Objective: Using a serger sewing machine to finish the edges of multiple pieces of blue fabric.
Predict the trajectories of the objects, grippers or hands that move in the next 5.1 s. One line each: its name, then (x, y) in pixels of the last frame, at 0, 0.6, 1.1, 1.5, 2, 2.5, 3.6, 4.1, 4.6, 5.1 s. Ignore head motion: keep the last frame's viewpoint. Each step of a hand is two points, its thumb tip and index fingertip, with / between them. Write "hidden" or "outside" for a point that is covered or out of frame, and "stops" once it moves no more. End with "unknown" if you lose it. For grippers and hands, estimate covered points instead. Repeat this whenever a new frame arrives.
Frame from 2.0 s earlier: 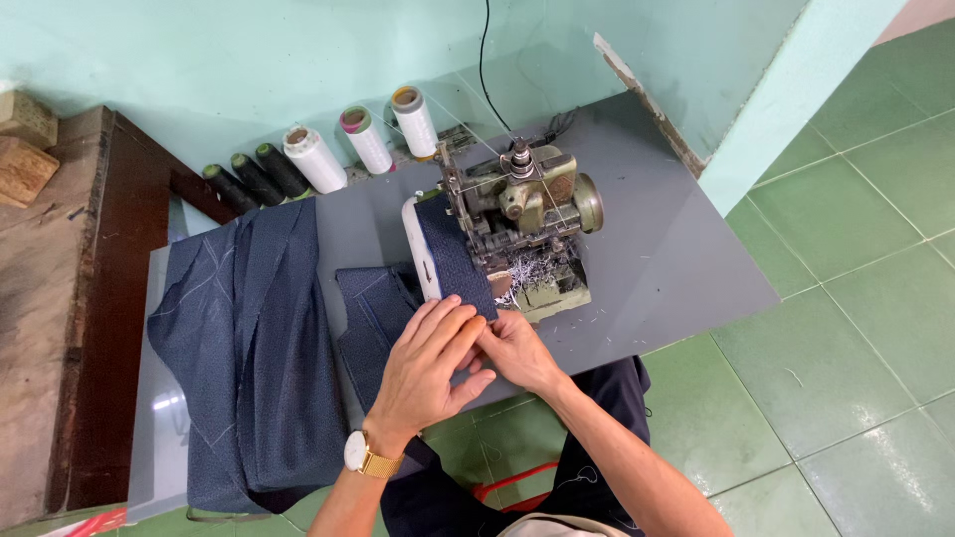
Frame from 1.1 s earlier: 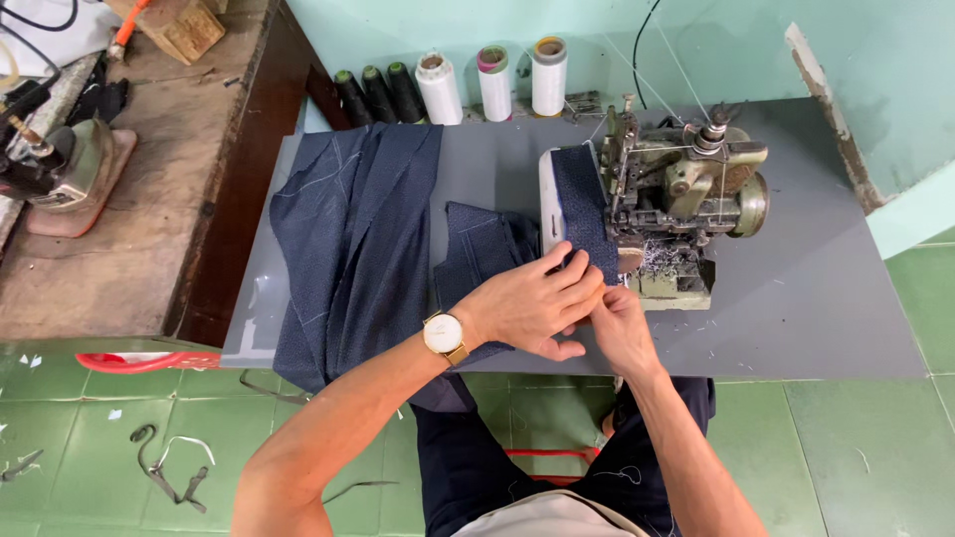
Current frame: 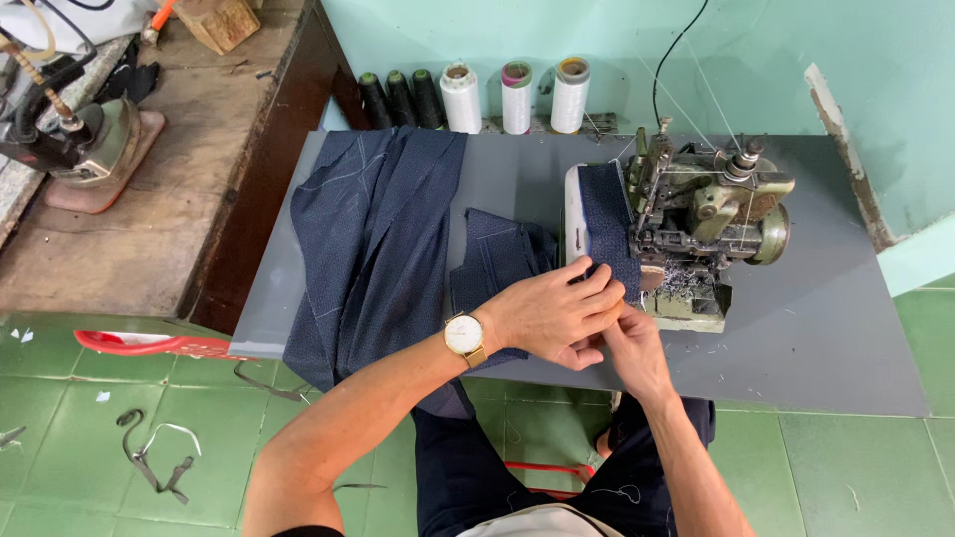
blue fabric strip with white serged edges: (609, 236) (607, 230) (606, 229) (609, 229) (612, 230) (621, 225) (618, 210) (609, 199) (598, 282) (616, 289)
left hand: (606, 355)/(613, 306) (606, 348)/(616, 304) (606, 348)/(614, 303) (607, 347)/(615, 302) (611, 347)/(622, 301) (616, 337)/(629, 295) (623, 306)/(628, 258) (624, 289)/(627, 239) (630, 328)/(612, 269) (651, 347)/(640, 279)
right hand: (598, 302)/(583, 326) (578, 352)/(596, 371) (577, 351)/(597, 368) (578, 351)/(597, 368) (575, 348)/(583, 362) (573, 340)/(571, 343) (574, 335)/(586, 356) (573, 337)/(575, 346) (598, 330)/(586, 306) (602, 305)/(591, 319)

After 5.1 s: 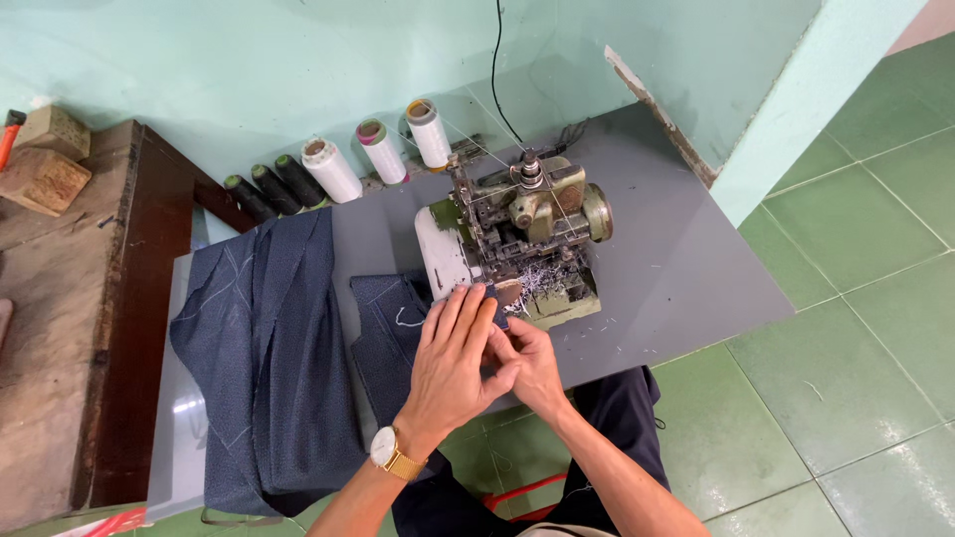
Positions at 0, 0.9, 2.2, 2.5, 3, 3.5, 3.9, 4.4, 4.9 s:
blue fabric strip with white serged edges: (485, 313) (472, 294) (465, 346) (497, 359) (489, 360) (495, 349) (489, 337) (487, 319) (478, 296)
left hand: (522, 360)/(491, 301) (505, 356)/(483, 303) (500, 354)/(468, 296) (524, 365)/(492, 305) (524, 368)/(493, 305) (524, 345)/(494, 290) (520, 367)/(492, 314) (515, 365)/(489, 312) (508, 353)/(484, 301)
right hand: (487, 329)/(483, 345) (474, 321)/(466, 326) (459, 395)/(460, 398) (502, 402)/(523, 413) (488, 411)/(502, 420) (493, 399)/(501, 405) (496, 399)/(497, 414) (493, 380)/(499, 405) (489, 356)/(493, 382)

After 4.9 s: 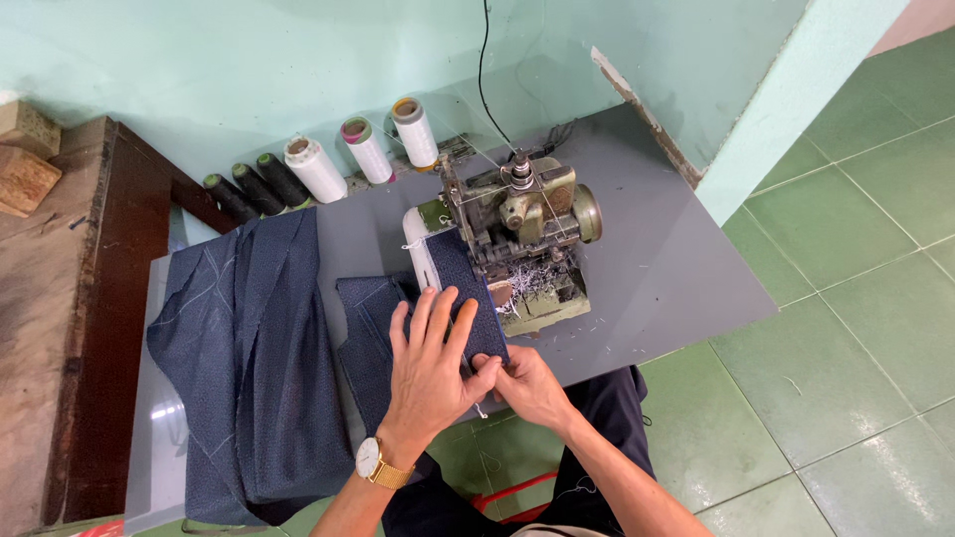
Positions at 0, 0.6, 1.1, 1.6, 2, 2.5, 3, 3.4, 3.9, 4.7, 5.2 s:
blue fabric strip with white serged edges: (469, 298) (459, 276) (449, 250) (437, 235) (423, 267) stops
dark blue fabric strip: (376, 316) (376, 316) (376, 316) (376, 316) (376, 316) (376, 316) (293, 372) (291, 369) (53, 432) (431, 377) (449, 394)
left hand: (499, 356)/(474, 304) (505, 385)/(488, 329) (495, 355)/(476, 300) (486, 332)/(463, 273) (380, 289)/(369, 270) (378, 300)/(367, 291) (324, 300)/(324, 297) (341, 307)/(330, 303) (293, 295)/(296, 287) (425, 417)/(423, 416) (422, 353)/(440, 339)
right hand: (479, 359)/(483, 385) (464, 338)/(467, 365) (485, 364)/(488, 367) (488, 363)/(486, 375) (491, 359)/(484, 370) (489, 361)/(479, 374) (482, 365)/(477, 378) (482, 366)/(478, 379) (480, 365)/(478, 376) (497, 344)/(475, 331) (478, 361)/(476, 377)

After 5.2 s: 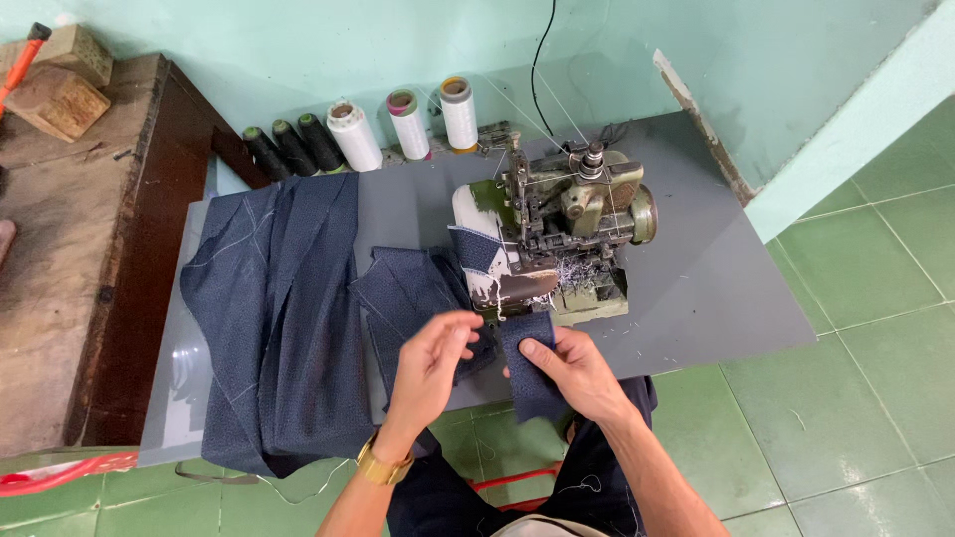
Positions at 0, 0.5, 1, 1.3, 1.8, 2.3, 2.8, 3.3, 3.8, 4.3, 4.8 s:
blue fabric strip with white serged edges: (475, 248) (476, 244) (454, 237) (455, 240) (458, 257) stops
dark blue fabric strip: (531, 365) (522, 355) (584, 343) (620, 336) (628, 323) (596, 310) (563, 305) (566, 294) (555, 288) (557, 270) (556, 258)
left hand: (465, 328)/(482, 318) (458, 234)/(461, 242) (421, 223)/(424, 214) (422, 229)/(425, 221) (475, 294)/(488, 275) (552, 342)/(536, 291) (549, 330)/(530, 281) (548, 346)/(533, 298) (547, 336)/(531, 286) (543, 334)/(528, 286) (548, 355)/(535, 301)
right hand: (519, 345)/(515, 361) (531, 332)/(521, 349) (529, 314)/(519, 325) (530, 313)/(518, 323) (514, 310)/(508, 326) (519, 306)/(512, 318) (522, 321)/(510, 323) (518, 322)/(507, 331) (521, 335)/(510, 343) (514, 338)/(502, 351) (511, 324)/(511, 353)

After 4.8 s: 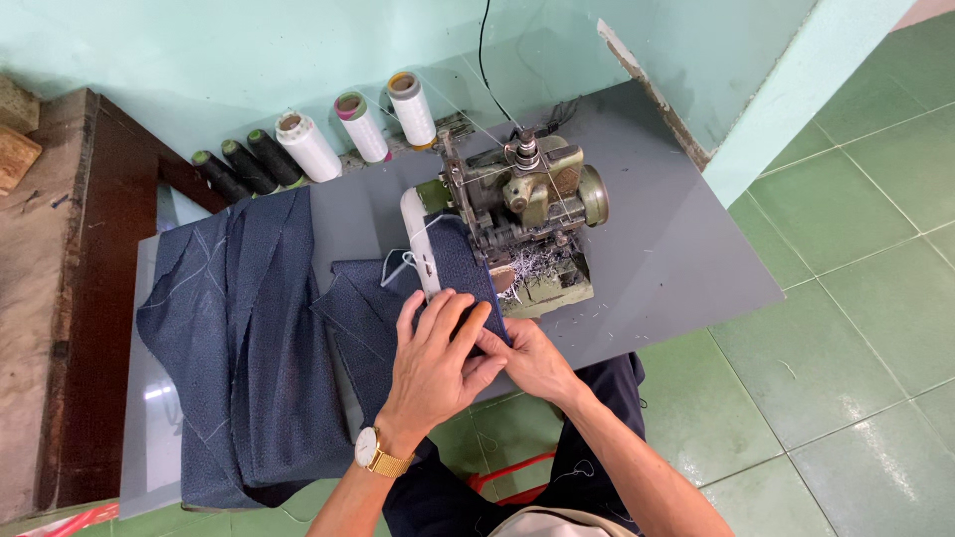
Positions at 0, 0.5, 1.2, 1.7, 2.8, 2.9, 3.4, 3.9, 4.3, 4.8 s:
dark blue fabric strip: (464, 276) (459, 265) (451, 253) (444, 240) (449, 302) (445, 301) (446, 294) (457, 283) (453, 267) (443, 247)
left hand: (508, 357)/(489, 303) (503, 349)/(480, 294) (494, 340)/(475, 288) (490, 314)/(468, 265) (497, 338)/(453, 286) (492, 338)/(446, 288) (526, 336)/(482, 277) (524, 336)/(481, 280) (509, 323)/(474, 276) (502, 305)/(464, 257)
right hand: (471, 328)/(475, 357) (466, 318)/(464, 354) (466, 336)/(463, 355) (470, 343)/(466, 363) (478, 347)/(471, 361) (478, 347)/(470, 362) (472, 355)/(476, 376) (472, 358)/(472, 380) (472, 347)/(478, 370) (474, 324)/(462, 328)

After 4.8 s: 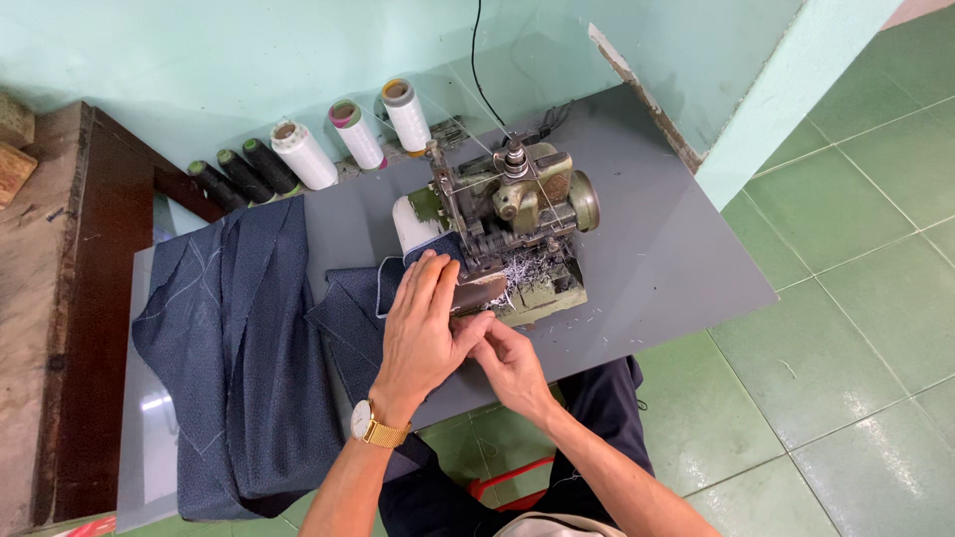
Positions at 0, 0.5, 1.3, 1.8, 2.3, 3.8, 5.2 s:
dark blue fabric strip: (434, 255) (428, 268) (482, 327) (483, 322) (473, 303) (449, 260) (422, 230)
left hand: (494, 312)/(455, 264) (487, 309)/(440, 261) (521, 349)/(475, 289) (520, 345)/(479, 285) (511, 355)/(478, 301) (496, 372)/(474, 319) (482, 315)/(449, 257)
right hand: (468, 332)/(455, 335) (429, 338)/(436, 332) (484, 349)/(490, 357) (485, 346)/(489, 357) (480, 354)/(498, 364) (448, 360)/(443, 355) (429, 384)/(417, 368)

